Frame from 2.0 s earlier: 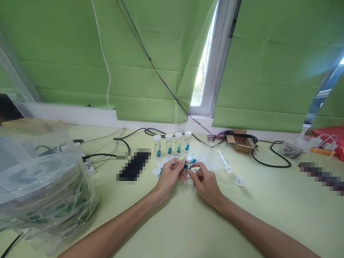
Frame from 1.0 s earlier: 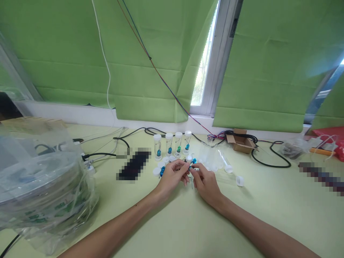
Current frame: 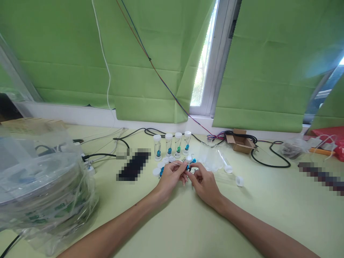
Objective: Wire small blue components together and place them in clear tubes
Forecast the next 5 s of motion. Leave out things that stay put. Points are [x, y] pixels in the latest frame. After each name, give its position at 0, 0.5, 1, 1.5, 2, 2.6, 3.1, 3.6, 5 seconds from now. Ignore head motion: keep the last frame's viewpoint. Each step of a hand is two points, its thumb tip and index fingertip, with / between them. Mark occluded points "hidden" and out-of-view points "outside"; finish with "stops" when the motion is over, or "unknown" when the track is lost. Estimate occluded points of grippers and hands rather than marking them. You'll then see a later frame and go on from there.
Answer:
right hand: [188, 173]/[188, 169] [192, 170]/[193, 182] [189, 173]/[189, 170] [193, 168]/[193, 182] [190, 171]/[189, 171] [191, 169]/[190, 170] [191, 171]/[190, 177] [191, 170]/[190, 173] [192, 170]/[192, 179]

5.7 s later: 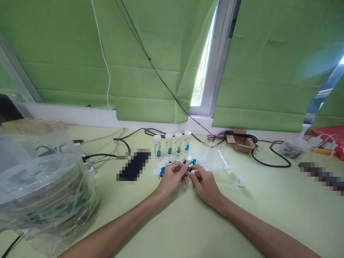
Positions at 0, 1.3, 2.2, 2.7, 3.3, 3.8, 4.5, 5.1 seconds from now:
blue component with bent wire: [189, 169] [189, 169] [189, 169] [190, 170] [190, 170] [190, 170] [191, 174] [190, 179]
left hand: [189, 163]/[189, 171] [190, 163]/[188, 172] [189, 164]/[189, 173] [191, 165]/[190, 173] [191, 166]/[190, 173] [190, 164]/[189, 172] [193, 167]/[188, 179] [195, 181]/[186, 188]
right hand: [189, 172]/[188, 173] [189, 172]/[190, 177] [190, 172]/[188, 173] [191, 172]/[190, 176] [191, 172]/[191, 179] [190, 171]/[189, 176] [197, 165]/[193, 165] [196, 168]/[192, 173]

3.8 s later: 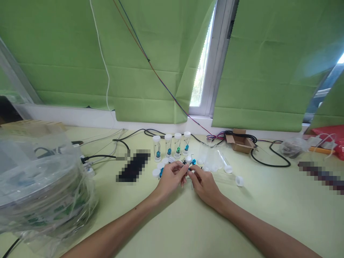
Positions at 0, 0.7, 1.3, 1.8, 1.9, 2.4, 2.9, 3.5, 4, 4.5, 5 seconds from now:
blue component with bent wire: [190, 171] [190, 175] [190, 180] [190, 178] [190, 178] [202, 172] [198, 176] [195, 180] [193, 183] [192, 184] [190, 187]
clear plastic tube: hidden hidden hidden hidden hidden hidden hidden hidden hidden [202, 154] [193, 147]
left hand: [189, 164]/[188, 172] [192, 167]/[188, 179] [195, 181]/[185, 189] [194, 180]/[188, 189] [195, 180]/[188, 189] [192, 175]/[191, 174] [188, 168]/[189, 171] [187, 161]/[190, 161] [196, 149]/[198, 143] [204, 147]/[205, 145] [199, 141]/[197, 141]
right hand: [190, 172]/[188, 176] [197, 166]/[193, 166] [195, 168]/[192, 174] [196, 170]/[192, 173] [196, 170]/[192, 171] [204, 160]/[201, 159] [199, 163]/[198, 161] [195, 169]/[193, 171] [192, 172]/[190, 177] [189, 174]/[188, 179] [188, 177]/[186, 181]

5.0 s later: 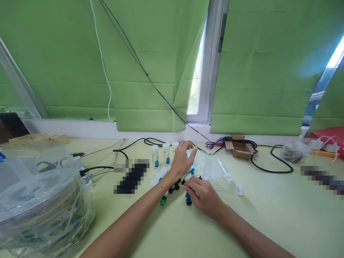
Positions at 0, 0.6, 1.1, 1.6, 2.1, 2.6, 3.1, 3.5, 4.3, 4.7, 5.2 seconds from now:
blue component with bent wire: [188, 198] [186, 193] [200, 180] [202, 181] [197, 176] [196, 181] [194, 183] [191, 186] [186, 186] [186, 187] [186, 190]
clear plastic tube: [191, 156] [175, 175] [185, 179] [187, 186] [188, 189] [188, 190] [188, 190] [188, 191] [188, 187] stops
left hand: [196, 149]/[194, 149] [177, 176]/[177, 165] [186, 185]/[186, 174] [191, 192]/[192, 178] [193, 196]/[195, 181] [193, 195]/[195, 180] [193, 195]/[195, 181] [193, 195]/[197, 183] [192, 191]/[193, 175] [191, 187]/[193, 174] [194, 190]/[200, 178]
right hand: [186, 187]/[184, 192] [189, 185]/[183, 185] [202, 173]/[200, 170] [204, 172]/[204, 171] [209, 168]/[209, 168] [208, 168]/[207, 169] [207, 170]/[206, 170] [205, 171]/[203, 171] [199, 176]/[199, 180] [198, 178]/[200, 184] [197, 180]/[199, 186]

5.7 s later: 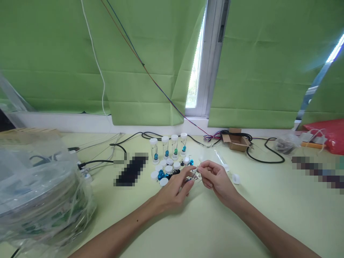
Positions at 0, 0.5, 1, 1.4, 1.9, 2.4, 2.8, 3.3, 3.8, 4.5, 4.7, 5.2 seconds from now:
left hand: [194, 181]/[198, 169] [192, 180]/[196, 167] [192, 181]/[195, 168] [192, 182]/[196, 169] [193, 183]/[196, 169] [193, 182]/[197, 170] [193, 182]/[196, 169] [193, 183]/[196, 169] [194, 183]/[196, 170] [198, 191]/[198, 170] [197, 188]/[198, 172] [197, 187]/[198, 171]

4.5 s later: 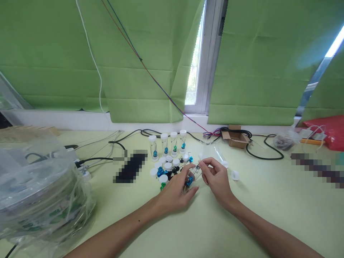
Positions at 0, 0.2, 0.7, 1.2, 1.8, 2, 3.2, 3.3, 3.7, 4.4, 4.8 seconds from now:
blue component with bent wire: [189, 181] [190, 180] [189, 180] [187, 181] [185, 183] [185, 183] [184, 184] [183, 184] hidden hidden hidden
left hand: [197, 187]/[197, 167] [196, 184]/[196, 168] [195, 184]/[197, 168] [195, 184]/[196, 168] [195, 183]/[195, 166] [194, 183]/[194, 167] [194, 184]/[196, 173] [193, 183]/[195, 177] [186, 178]/[193, 169] [180, 180]/[191, 175] [180, 180]/[191, 176]
right hand: [200, 162]/[202, 168] [201, 161]/[203, 164] [200, 163]/[203, 167] [201, 163]/[204, 174] [199, 165]/[200, 175] [198, 166]/[200, 176] [197, 168]/[201, 180] [196, 169]/[200, 179] [194, 169]/[198, 174] [189, 176]/[199, 179] [188, 178]/[199, 181]

